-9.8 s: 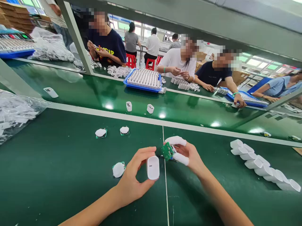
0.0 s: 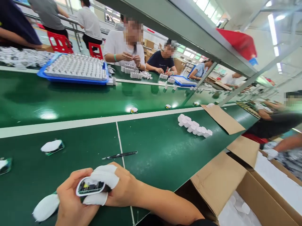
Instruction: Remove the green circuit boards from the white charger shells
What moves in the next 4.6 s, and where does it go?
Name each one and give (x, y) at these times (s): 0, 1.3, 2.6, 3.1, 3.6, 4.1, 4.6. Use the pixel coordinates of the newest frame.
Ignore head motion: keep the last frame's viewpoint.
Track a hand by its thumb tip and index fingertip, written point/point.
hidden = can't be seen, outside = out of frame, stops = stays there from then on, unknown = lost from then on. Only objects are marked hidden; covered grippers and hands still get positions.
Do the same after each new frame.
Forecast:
white charger shell: (90, 186) (89, 178) hidden hidden (106, 174) (92, 177) (83, 206)
green circuit board: (91, 186) (89, 178) hidden hidden (106, 173) (93, 177) (84, 206)
black tweezers: (120, 155) (120, 155) (120, 155) (120, 155) (120, 155) (114, 157) (117, 179)
green circuit board with white pad: (196, 104) (196, 104) (196, 104) (179, 101) (148, 112) (130, 124) (130, 124)
right hand: (77, 208)/(85, 178) (118, 133)/(118, 126) (165, 98)/(168, 96) (178, 102)/(180, 101) (148, 111)/(150, 111) (120, 155)/(118, 159) (134, 175)/(122, 179)

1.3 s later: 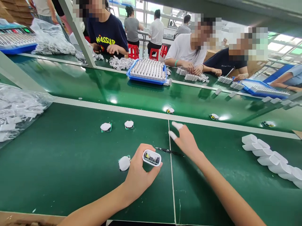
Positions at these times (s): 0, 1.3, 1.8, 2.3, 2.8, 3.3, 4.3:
white charger shell: (152, 158) hidden hidden (158, 161) (154, 158) (156, 178) (160, 181)
green circuit board: (152, 158) hidden hidden (158, 160) (155, 158) (157, 179) (161, 182)
black tweezers: (169, 151) (169, 151) (169, 151) (169, 151) (164, 149) (182, 173) (175, 176)
green circuit board with white pad: (269, 124) (269, 124) (253, 115) (203, 118) (182, 126) stops
right hand: (169, 130)/(169, 123) (228, 106)/(232, 104) (246, 115)/(250, 115) (201, 117)/(202, 117) (168, 150)/(165, 153) (196, 178)/(187, 176) (192, 185)/(181, 180)

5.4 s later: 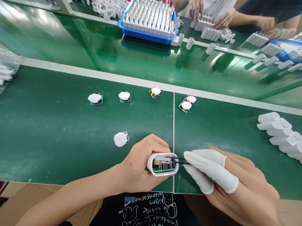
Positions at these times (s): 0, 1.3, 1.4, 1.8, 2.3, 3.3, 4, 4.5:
white charger shell: hidden (172, 154) (173, 154) (183, 168) hidden hidden hidden hidden
green circuit board: (163, 165) (162, 149) (163, 150) (164, 154) (169, 162) (178, 174) (179, 178) (180, 179)
black tweezers: (181, 161) (176, 142) stops
left hand: (175, 170)/(171, 159) (162, 148)/(166, 141) (158, 148)/(165, 136) (158, 152)/(163, 129) (165, 162)/(165, 133) (169, 179)/(176, 145) (169, 184)/(182, 149) (169, 181)/(183, 148)
right hand: (193, 163)/(186, 159) (177, 149)/(177, 133) (165, 157)/(176, 134) (163, 157)/(160, 141) (166, 167)/(172, 158) (184, 162)/(183, 168) (189, 170)/(186, 180) (184, 167)/(185, 176)

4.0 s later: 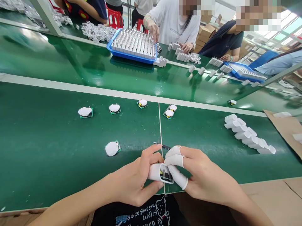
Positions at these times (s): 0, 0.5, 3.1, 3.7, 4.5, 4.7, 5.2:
white charger shell: (160, 173) (156, 177) (146, 78) stops
green circuit board with white pad: (232, 102) (232, 102) (191, 119) (191, 132) (179, 193) (170, 194) (167, 187)
white charger shell: (231, 119) (231, 119) (144, 153) (148, 147) (149, 167) (149, 173) (149, 175)
left hand: (158, 182)/(165, 148) (158, 180)/(166, 147) (154, 155)/(152, 148) (151, 161)/(153, 145) (155, 174)/(160, 154) (159, 183)/(162, 158) (162, 184)/(164, 157)
right hand: (173, 165)/(172, 175) (169, 164)/(171, 172) (188, 118)/(188, 116) (189, 136)/(185, 134) (175, 223)/(177, 185) (167, 217)/(165, 187) (162, 203)/(167, 182)

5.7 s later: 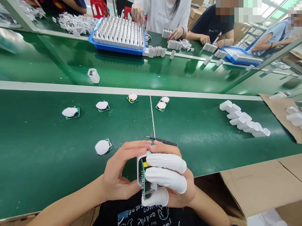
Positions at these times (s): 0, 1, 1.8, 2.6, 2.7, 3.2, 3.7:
green circuit board with white pad: (147, 179) (141, 156) (138, 162) (132, 161) (132, 158) (136, 155) (148, 160)
white charger shell: (143, 169) (140, 155) (135, 160) (130, 159) (130, 156) (134, 154) (143, 158)
left hand: (147, 175)/(147, 151) (149, 158)/(139, 143) (143, 156)/(134, 155) (139, 152)/(125, 151) (139, 152)/(125, 149) (143, 152)/(127, 146) (144, 157)/(146, 152)
right hand: (142, 192)/(147, 168) (137, 170)/(147, 140) (139, 166)/(134, 152) (133, 165)/(132, 152) (134, 163)/(133, 151) (139, 159)/(140, 147) (154, 152)/(148, 158)

